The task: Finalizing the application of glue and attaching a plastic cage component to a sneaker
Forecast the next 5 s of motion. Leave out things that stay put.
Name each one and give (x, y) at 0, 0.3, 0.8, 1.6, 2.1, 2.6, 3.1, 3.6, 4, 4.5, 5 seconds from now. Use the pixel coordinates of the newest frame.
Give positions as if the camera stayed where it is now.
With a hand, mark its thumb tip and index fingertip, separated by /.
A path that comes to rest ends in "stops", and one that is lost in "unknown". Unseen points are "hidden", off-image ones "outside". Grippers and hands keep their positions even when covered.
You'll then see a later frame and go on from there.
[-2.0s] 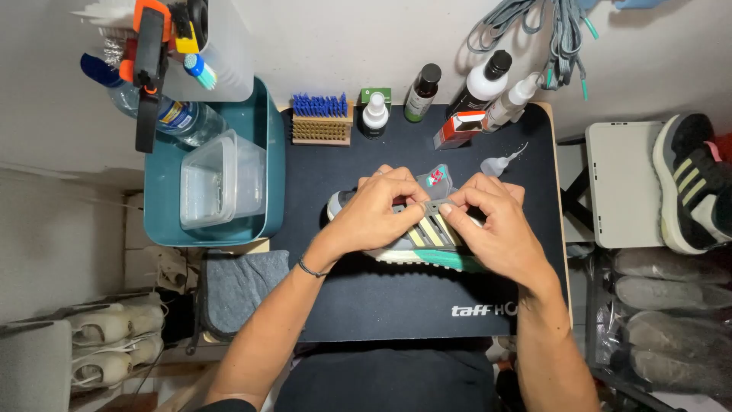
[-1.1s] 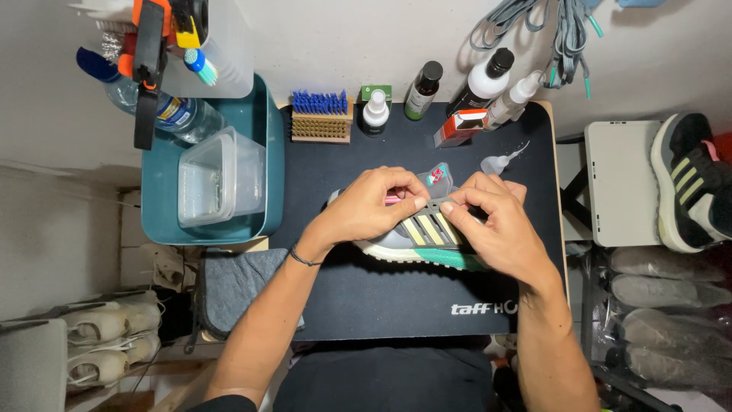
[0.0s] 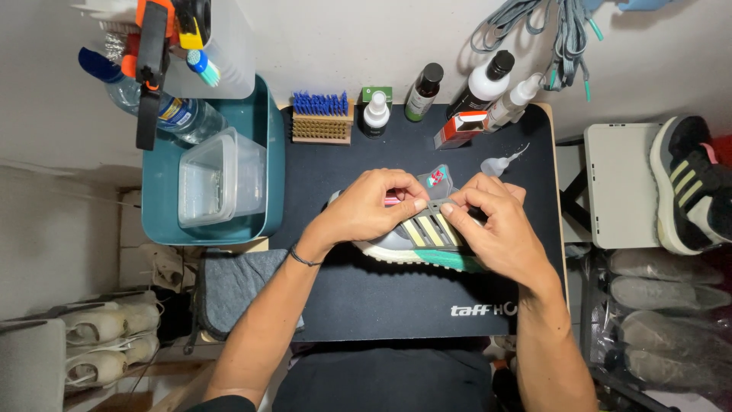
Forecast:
right hand: (444, 209)/(448, 218) (443, 210)/(447, 219) (443, 209)/(445, 218) (444, 209)/(445, 218) (445, 210)/(446, 219) (443, 209)/(447, 218) (443, 208)/(445, 219) (443, 209)/(447, 220) (443, 210)/(447, 221) (496, 205)/(512, 189) (500, 218)/(492, 206)

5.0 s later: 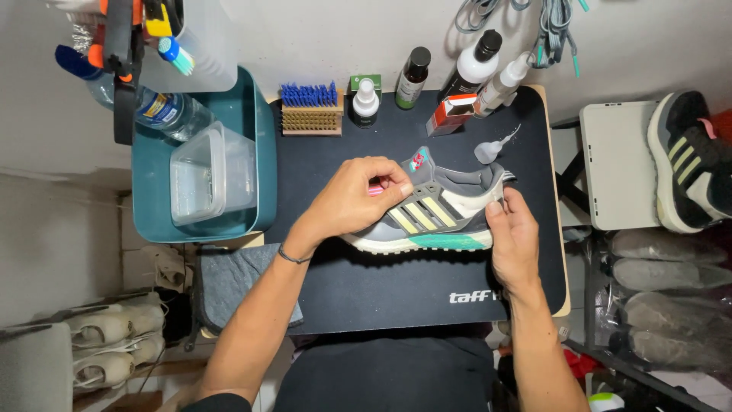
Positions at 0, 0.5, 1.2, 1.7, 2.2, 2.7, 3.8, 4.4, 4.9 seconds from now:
grey sneaker with pale yellow stripes and teal sole: (423, 213) (406, 225) (400, 223) stops
left hand: (408, 194)/(407, 195) (384, 215)/(383, 214) (386, 214)/(388, 216) (386, 218)/(387, 215) (391, 225)/(389, 214) stops
right hand: (494, 202)/(486, 190) (451, 164)/(439, 157) (449, 177)/(446, 166) (406, 197)/(411, 202) stops

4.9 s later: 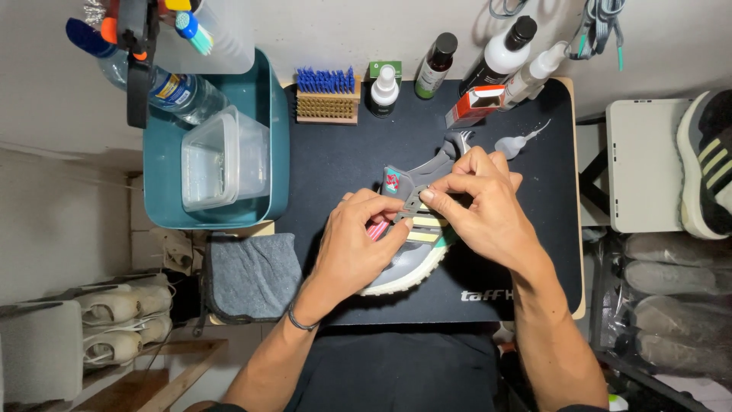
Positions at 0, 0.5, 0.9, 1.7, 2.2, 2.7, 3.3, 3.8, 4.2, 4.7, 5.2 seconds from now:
left hand: (409, 227)/(407, 214) (408, 225)/(405, 202) (411, 224)/(407, 197) (412, 226)/(407, 198) (413, 226)/(408, 196) (413, 226)/(408, 198) (404, 209)/(408, 205) (403, 207)/(409, 213) stops
right hand: (425, 195)/(429, 204) (425, 196)/(430, 207) (426, 196)/(428, 207) (426, 195)/(430, 208) (425, 195)/(431, 206) (426, 196)/(432, 205) (425, 197)/(429, 206) (426, 197)/(431, 208) (429, 199)/(433, 208) (442, 187)/(438, 186) (421, 228)/(420, 226)

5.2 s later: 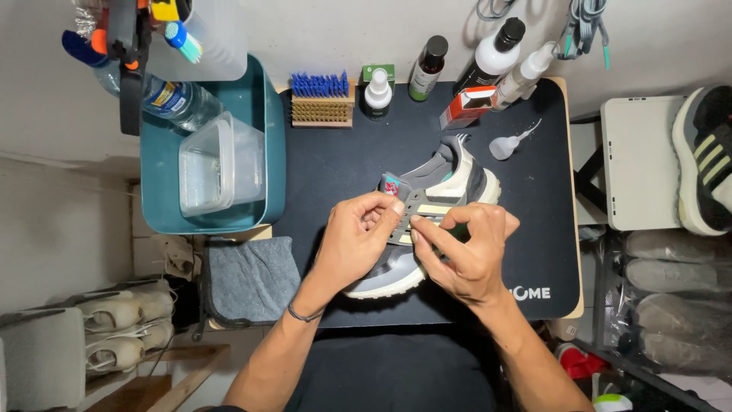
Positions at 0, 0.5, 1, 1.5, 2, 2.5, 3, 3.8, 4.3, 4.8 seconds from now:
left hand: (398, 207)/(404, 215) (399, 210)/(407, 216) (409, 239)/(393, 207) (414, 238)/(401, 222) (417, 242)/(408, 230) (414, 240)/(404, 226) (408, 235)/(398, 213) (408, 235)/(399, 209) (414, 234)/(407, 214) (404, 225)/(407, 215)
right hand: (415, 228)/(415, 226) (423, 222)/(427, 222) (429, 203)/(432, 194) (427, 225)/(428, 221) (420, 224)/(430, 232) (436, 213)/(439, 218) (440, 246)/(450, 250) (425, 204)/(429, 209) stops

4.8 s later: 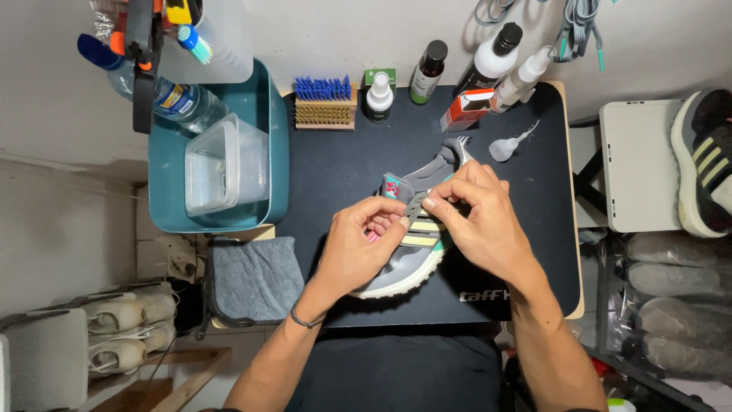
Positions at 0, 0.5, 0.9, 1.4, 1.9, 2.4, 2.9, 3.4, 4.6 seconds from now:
right hand: (426, 202)/(431, 209) (427, 201)/(430, 208) (426, 202)/(429, 207) (428, 201)/(429, 205) (422, 226)/(432, 196) (423, 226)/(433, 200) (422, 226)/(432, 200) (424, 226)/(435, 203) (434, 230)/(447, 200)

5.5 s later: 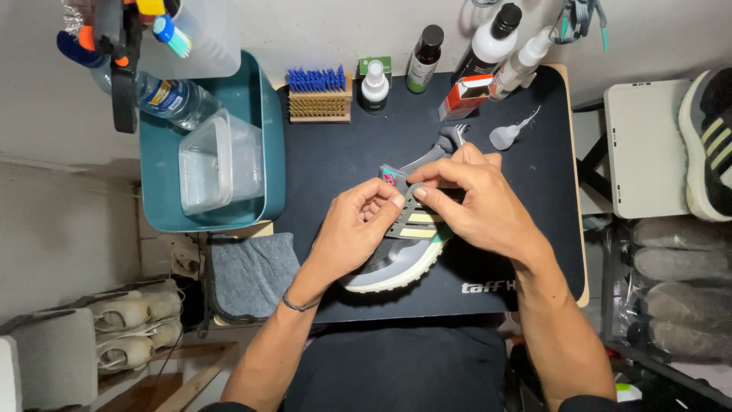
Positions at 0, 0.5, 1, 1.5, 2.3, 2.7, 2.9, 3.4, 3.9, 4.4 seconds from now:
left hand: (398, 203)/(403, 207) (403, 217)/(401, 203) (400, 218)/(404, 202) (401, 219)/(405, 203) (398, 208)/(400, 197) stops
right hand: (419, 194)/(411, 184) (417, 192)/(411, 179) (416, 190)/(412, 180) (415, 194)/(412, 185) (415, 195)/(411, 183) (415, 195)/(411, 183) (415, 195)/(411, 183) (416, 194)/(410, 181) (457, 177)/(457, 173) (534, 167)/(553, 154)

